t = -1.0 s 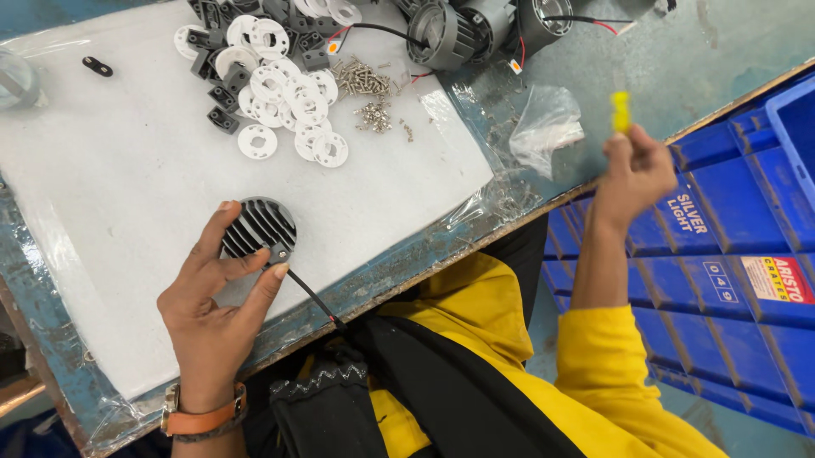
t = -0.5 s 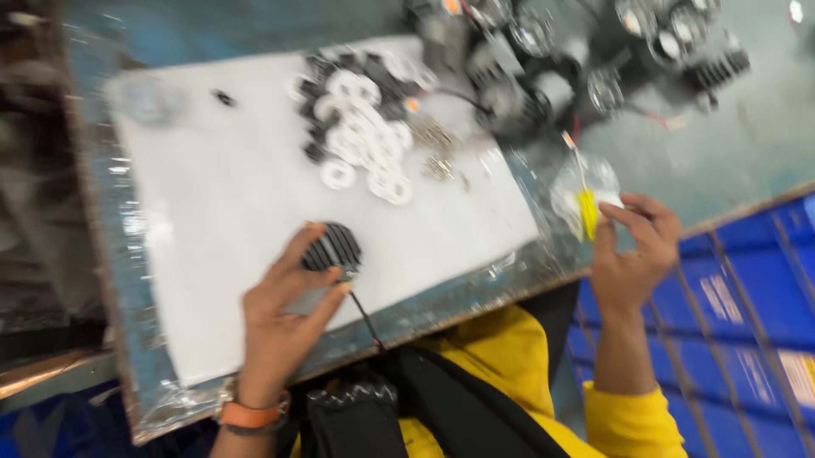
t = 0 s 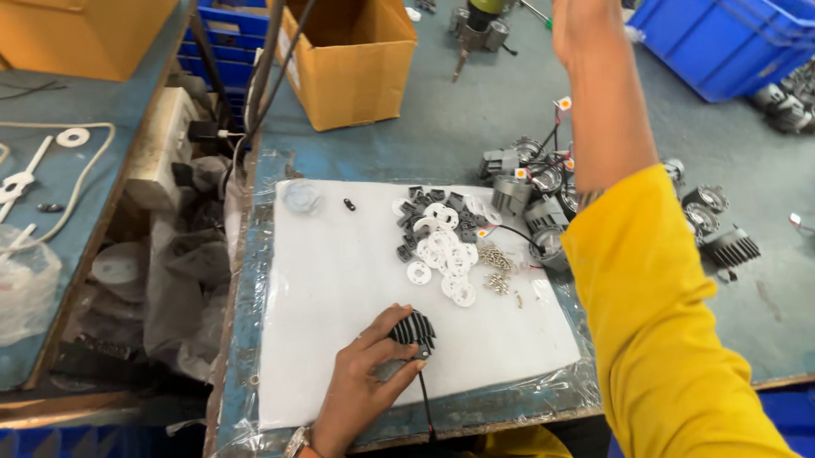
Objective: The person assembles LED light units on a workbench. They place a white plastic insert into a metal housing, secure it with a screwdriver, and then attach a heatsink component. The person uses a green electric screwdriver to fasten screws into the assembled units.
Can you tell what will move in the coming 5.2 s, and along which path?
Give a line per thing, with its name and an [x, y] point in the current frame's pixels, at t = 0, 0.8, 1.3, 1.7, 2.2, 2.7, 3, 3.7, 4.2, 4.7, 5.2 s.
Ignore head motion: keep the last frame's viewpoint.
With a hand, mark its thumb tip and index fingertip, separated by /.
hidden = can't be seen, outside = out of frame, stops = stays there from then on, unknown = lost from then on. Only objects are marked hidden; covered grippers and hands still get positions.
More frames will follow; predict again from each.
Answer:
green electric screwdriver: [481, 13] [551, 298] [556, 295] [533, 314] [545, 328] [549, 330] [576, 280] [654, 175] [682, 180] [608, 252] [561, 307]
left hand: [421, 366]/[415, 355] [415, 358]/[409, 352] [416, 358]/[409, 352] [415, 359]/[409, 351] [416, 359]/[407, 350] [416, 359]/[409, 349] [413, 359]/[405, 349] [482, 258]/[485, 258] [483, 255]/[475, 255] [397, 272]/[402, 279] [398, 358]/[402, 345]

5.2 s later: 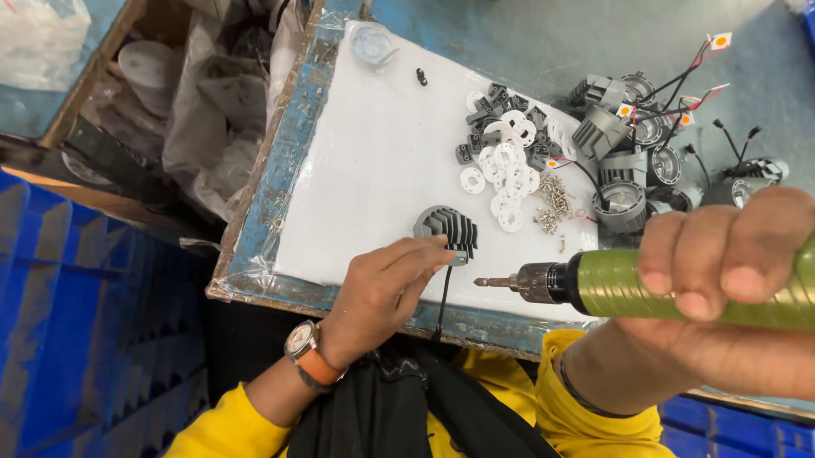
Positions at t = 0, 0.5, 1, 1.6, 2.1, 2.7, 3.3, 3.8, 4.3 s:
green electric screwdriver: [669, 284] [662, 275] [655, 269] [649, 281] [652, 294] [650, 298] [712, 269] [682, 271] [660, 247]
finned LED light unit with cable: [447, 233] [447, 233] [447, 233] [449, 239] [456, 250] [465, 246] [462, 241] stops
small metal screw: hidden [459, 273] [458, 271] [444, 265] [443, 274] hidden hidden hidden hidden
left hand: [436, 269]/[447, 257] [450, 277]/[455, 266] [455, 280]/[462, 268] [461, 295]/[458, 264] [456, 294]/[473, 234] [456, 285]/[470, 224] stops
right hand: outside/[745, 293] outside/[757, 297] outside/[740, 292] outside/[676, 279] outside/[702, 259] outside/[726, 266] outside outside/[769, 218] outside/[725, 187]

